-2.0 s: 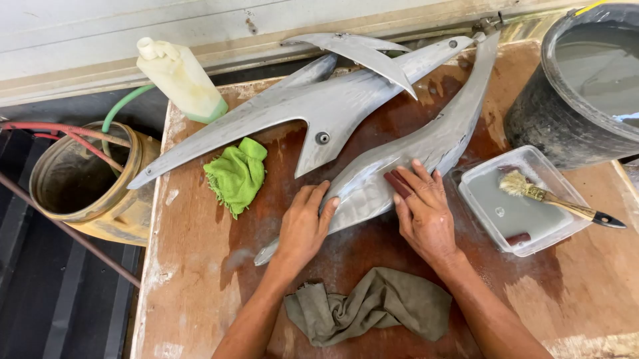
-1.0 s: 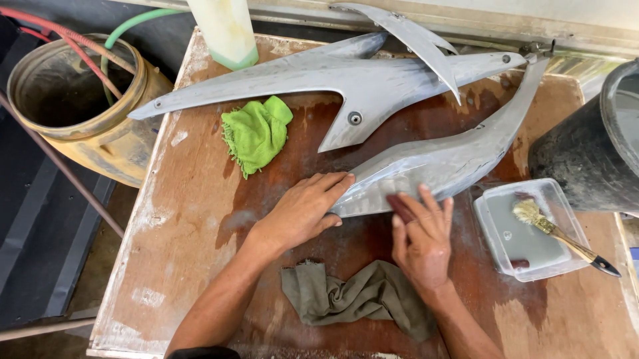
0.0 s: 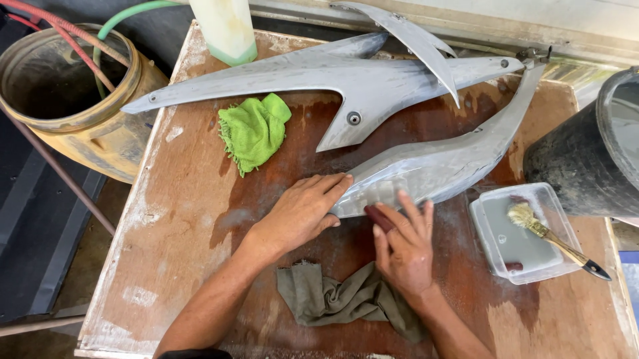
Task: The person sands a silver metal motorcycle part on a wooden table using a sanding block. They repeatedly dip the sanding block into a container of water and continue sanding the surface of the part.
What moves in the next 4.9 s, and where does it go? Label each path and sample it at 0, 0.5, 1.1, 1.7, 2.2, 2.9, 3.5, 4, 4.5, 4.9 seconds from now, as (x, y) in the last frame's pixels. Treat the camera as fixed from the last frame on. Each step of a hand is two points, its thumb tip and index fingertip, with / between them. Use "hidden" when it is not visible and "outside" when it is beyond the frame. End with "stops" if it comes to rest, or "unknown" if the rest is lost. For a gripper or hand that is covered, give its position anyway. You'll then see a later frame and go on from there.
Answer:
dark red sanding block: (378, 216) (393, 206) (365, 216) (386, 199) (374, 203) (384, 190) (358, 204) (370, 199) (384, 188) (397, 188)
right hand: (376, 222)/(375, 219) (390, 215)/(388, 215) (364, 224)/(363, 223) (382, 208)/(382, 207) (370, 212)/(372, 216) (379, 202)/(378, 202) (355, 215)/(357, 216) (366, 207)/(368, 215) (379, 198)/(378, 195) (392, 198)/(390, 200)

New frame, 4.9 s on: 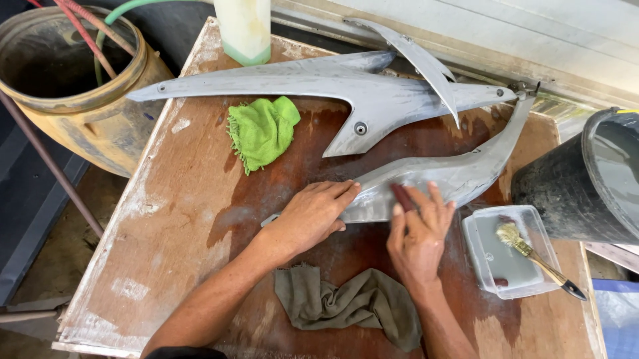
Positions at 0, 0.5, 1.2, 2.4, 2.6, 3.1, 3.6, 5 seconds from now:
dark red sanding block: (402, 196) (406, 194) (367, 208) (443, 213) (435, 215) (421, 218) (415, 220) (404, 216)
curved silver motorcycle panel with bulging middle: (432, 177) (432, 176) (433, 180) (436, 181) (446, 181) (454, 186) stops
left hand: (340, 230)/(357, 187) (341, 228)/(357, 187) (341, 228)/(357, 188) (343, 231)/(371, 192) (388, 253)/(403, 214) (377, 254)/(391, 211) (366, 258)/(378, 218) (359, 260)/(369, 218)
right hand: (398, 205)/(394, 208) (401, 204)/(400, 210) (364, 216)/(366, 223) (436, 222)/(434, 213) (428, 222)/(430, 208) (416, 227)/(417, 216) (411, 227)/(407, 233) (399, 220)/(395, 221)

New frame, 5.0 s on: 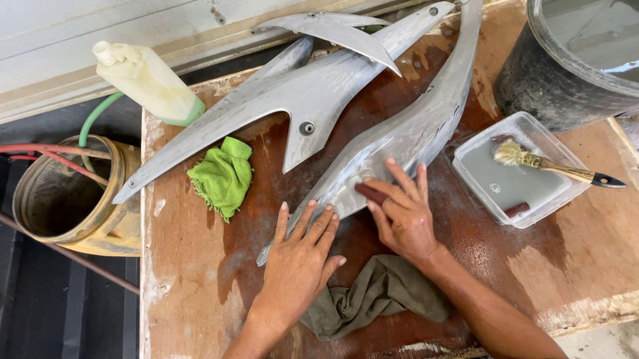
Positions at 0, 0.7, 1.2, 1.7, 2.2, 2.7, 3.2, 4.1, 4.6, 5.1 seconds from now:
dark red sanding block: (370, 193) (363, 192) (347, 213) (356, 199) (350, 209) (354, 199) (380, 179) (373, 183) (366, 191) (371, 188)
left hand: (344, 260)/(333, 218) (340, 261)/(328, 220) (341, 262)/(329, 220) (340, 263)/(328, 221) (341, 263)/(328, 223) (342, 263)/(327, 222) (352, 259)/(346, 210) stops
right hand: (368, 200)/(366, 203) (361, 202)/(357, 201) (347, 219)/(345, 222) (354, 209)/(351, 209) (350, 218)/(347, 216) (352, 209)/(350, 210) (378, 187)/(375, 190) (368, 189)/(367, 197) (362, 199)/(357, 198) (369, 197)/(367, 202)

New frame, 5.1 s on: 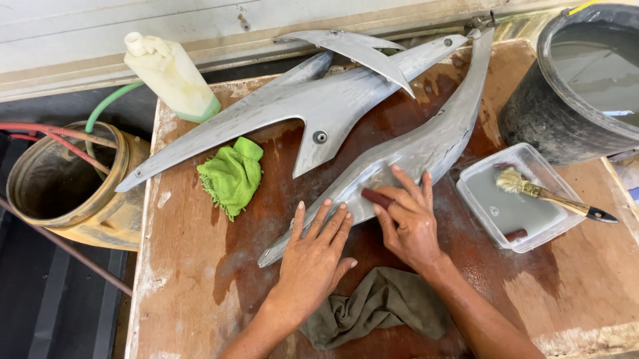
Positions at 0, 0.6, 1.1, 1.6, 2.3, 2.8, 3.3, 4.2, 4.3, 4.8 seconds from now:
dark red sanding block: (376, 197) (415, 198) (463, 206) (502, 213) (369, 191) (371, 198) (368, 196) (369, 192) (371, 182) (365, 186)
curved silver motorcycle panel with bulging middle: (411, 156) (407, 162) (397, 157) (397, 157) (395, 152) (391, 156) stops
left hand: (353, 262)/(347, 216) (363, 263)/(357, 214) (499, 223)/(494, 193) (499, 211)/(470, 223) (337, 222)/(338, 202) stops
right hand: (374, 206)/(372, 211) (413, 208)/(405, 205) (506, 213)/(501, 194) (507, 207)/(508, 205) (366, 203)/(367, 200) (370, 206)/(364, 198) (366, 204)/(361, 196) (366, 197)/(363, 191) (369, 188)/(365, 182) (363, 192)/(359, 187)

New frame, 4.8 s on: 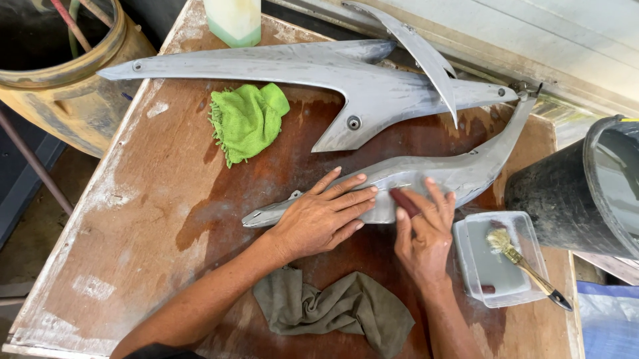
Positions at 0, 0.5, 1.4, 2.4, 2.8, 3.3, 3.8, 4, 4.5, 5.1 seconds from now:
dark red sanding block: (403, 201) (396, 207) (403, 206) (383, 220) (382, 222) (367, 224) (385, 214) (399, 204) (376, 210) (334, 221)
left hand: (362, 221)/(372, 201) (361, 220)/(372, 202) (347, 212)/(370, 190) (332, 208)/(360, 185) (333, 207)/(360, 184) (333, 206)/(361, 184) (332, 197)/(361, 186) (331, 197)/(360, 186) (327, 198)/(356, 185) (303, 205)/(327, 193)
right hand: (399, 207)/(395, 199) (391, 212)/(388, 200) (398, 212)/(395, 203) (378, 225)/(374, 224) (377, 228)/(374, 245) (361, 230)/(361, 241) (380, 219)/(379, 210) (393, 212)/(392, 199) (370, 219)/(370, 206) (333, 233)/(333, 239)

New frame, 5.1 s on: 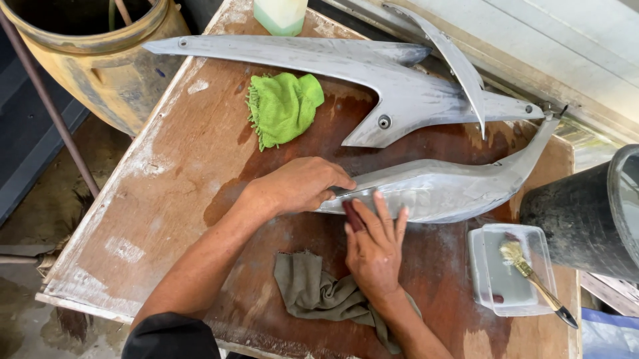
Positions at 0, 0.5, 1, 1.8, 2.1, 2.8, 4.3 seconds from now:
dark red sanding block: (352, 214) (342, 217) (359, 214) (321, 222) (306, 225) (320, 220) (388, 208)
right hand: (350, 225)/(349, 232) (342, 229)/(341, 232) (355, 223)/(355, 233) (322, 227)/(319, 214) (310, 230)/(306, 223) (319, 224)/(317, 223) (386, 217)/(381, 216)

